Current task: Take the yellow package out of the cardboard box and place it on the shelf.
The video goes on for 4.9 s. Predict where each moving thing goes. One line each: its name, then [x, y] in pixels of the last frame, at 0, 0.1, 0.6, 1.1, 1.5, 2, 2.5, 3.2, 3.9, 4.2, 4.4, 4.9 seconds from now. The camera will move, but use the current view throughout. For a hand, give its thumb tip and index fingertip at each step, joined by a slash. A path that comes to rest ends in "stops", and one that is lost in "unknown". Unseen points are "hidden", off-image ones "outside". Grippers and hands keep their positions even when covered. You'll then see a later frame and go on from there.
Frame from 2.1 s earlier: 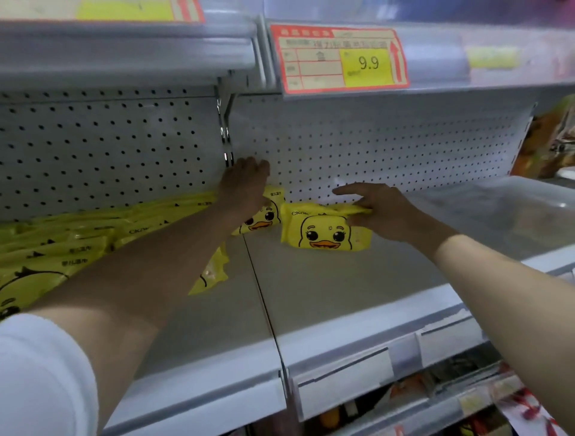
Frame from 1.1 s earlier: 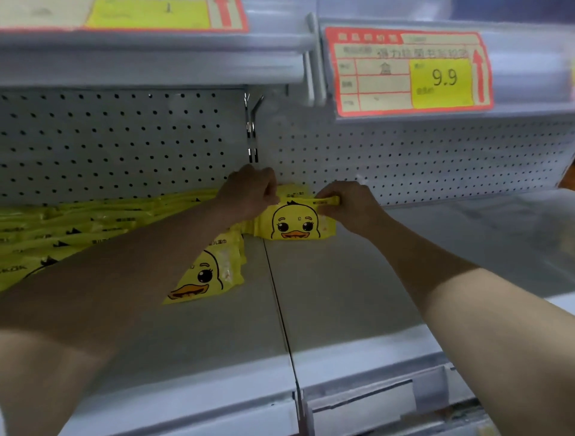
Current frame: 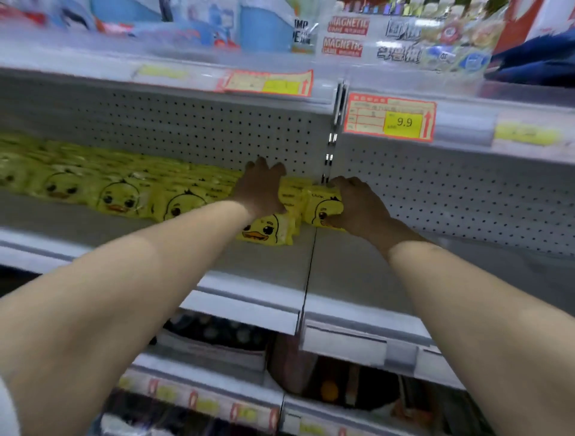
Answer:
left hand: [284, 212]/[282, 172] [260, 223]/[255, 181] outside outside outside outside outside outside outside outside outside outside
right hand: [324, 222]/[330, 185] [310, 232]/[311, 193] [101, 295]/[90, 234] outside outside outside outside outside outside outside outside outside

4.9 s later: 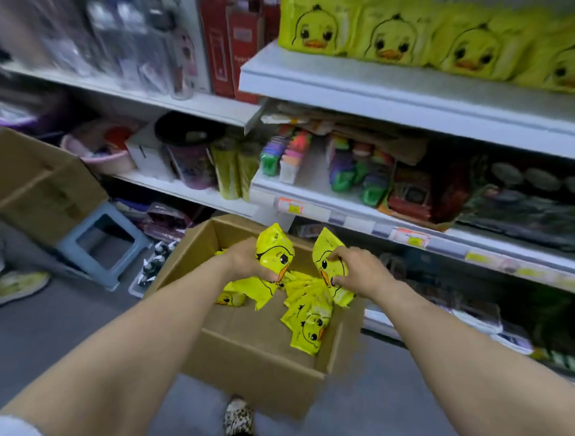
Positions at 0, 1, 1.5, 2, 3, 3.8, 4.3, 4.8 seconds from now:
yellow duck wipes pack: [265, 265] outside outside outside outside outside outside outside
yellow duck wipes pack: [332, 266] outside outside outside outside outside outside outside
left hand: [275, 281]/[273, 261] outside outside outside outside outside outside outside
right hand: [330, 283]/[328, 259] outside outside outside outside outside outside outside

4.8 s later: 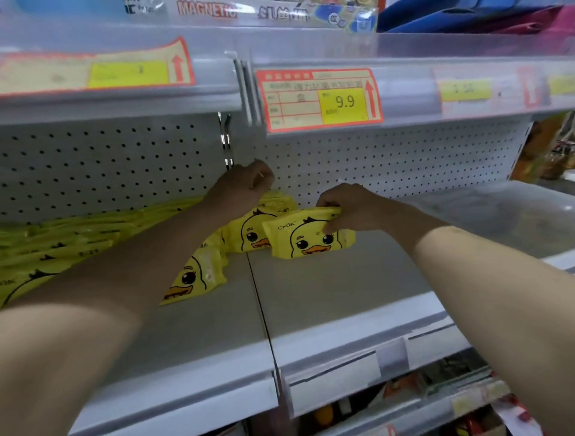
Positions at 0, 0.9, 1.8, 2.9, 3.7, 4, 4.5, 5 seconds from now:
yellow duck wipes pack: [310, 234] [265, 233] [266, 235] [268, 225] stops
left hand: [275, 180]/[272, 180] [235, 205]/[230, 204] [236, 207]/[231, 208] outside unknown
right hand: [324, 232]/[318, 216] [286, 198]/[285, 197] [283, 200]/[287, 202] [143, 367]/[84, 319] unknown

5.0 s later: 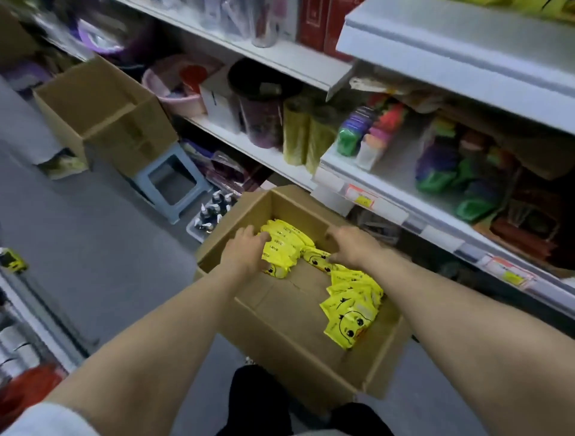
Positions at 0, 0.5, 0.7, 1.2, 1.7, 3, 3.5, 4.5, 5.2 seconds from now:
yellow duck wipes pack: [274, 264] [274, 264] [274, 264] [267, 268] [278, 268] outside hidden hidden hidden
left hand: [270, 265]/[270, 235] [270, 267]/[273, 251] [267, 267]/[273, 248] [264, 266]/[266, 260] [286, 251]/[288, 249] outside unknown
right hand: [324, 260]/[327, 237] [322, 268]/[330, 254] [326, 269]/[332, 256] [325, 267]/[326, 263] [333, 255]/[330, 230] unknown

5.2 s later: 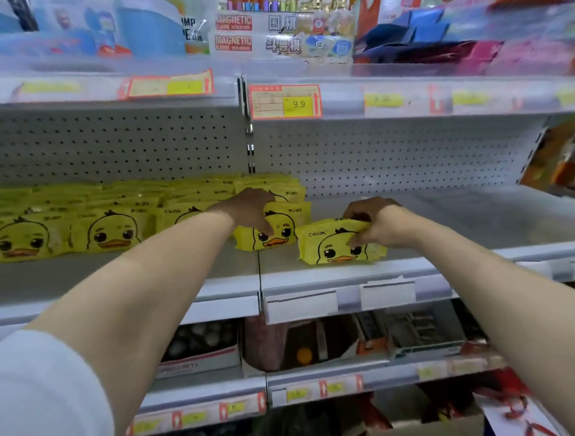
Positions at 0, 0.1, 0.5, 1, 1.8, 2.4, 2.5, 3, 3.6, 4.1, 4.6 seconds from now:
yellow duck wipes pack: [273, 227] [275, 221] [270, 209] [261, 193] hidden hidden hidden hidden hidden hidden hidden
yellow duck wipes pack: [341, 243] [342, 238] [316, 225] [272, 222] [270, 218] [270, 218] [270, 218] hidden hidden hidden hidden
left hand: [273, 233]/[271, 195] [274, 230]/[274, 196] [270, 220]/[269, 193] [260, 189]/[249, 178] [195, 231]/[178, 196] outside outside unknown
right hand: [346, 246]/[344, 227] [346, 241]/[343, 222] [320, 226]/[316, 211] [278, 222]/[275, 207] [244, 221]/[228, 188] outside outside outside outside outside outside

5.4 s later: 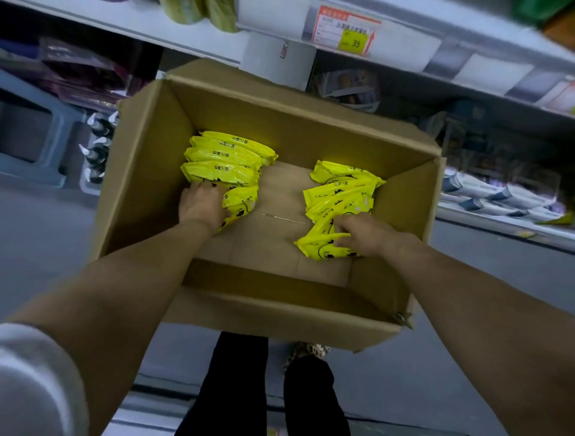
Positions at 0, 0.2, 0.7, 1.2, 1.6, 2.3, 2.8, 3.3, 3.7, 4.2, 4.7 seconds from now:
yellow duck wipes pack: [234, 202] [242, 214] [314, 207] hidden hidden hidden hidden hidden hidden hidden hidden
yellow duck wipes pack: [329, 243] [347, 250] [460, 247] hidden hidden hidden hidden hidden hidden hidden hidden
left hand: [229, 212]/[223, 190] [243, 215]/[229, 195] [352, 240]/[316, 208] unknown
right hand: [334, 243]/[339, 236] [348, 233]/[335, 209] [466, 280]/[458, 177] unknown

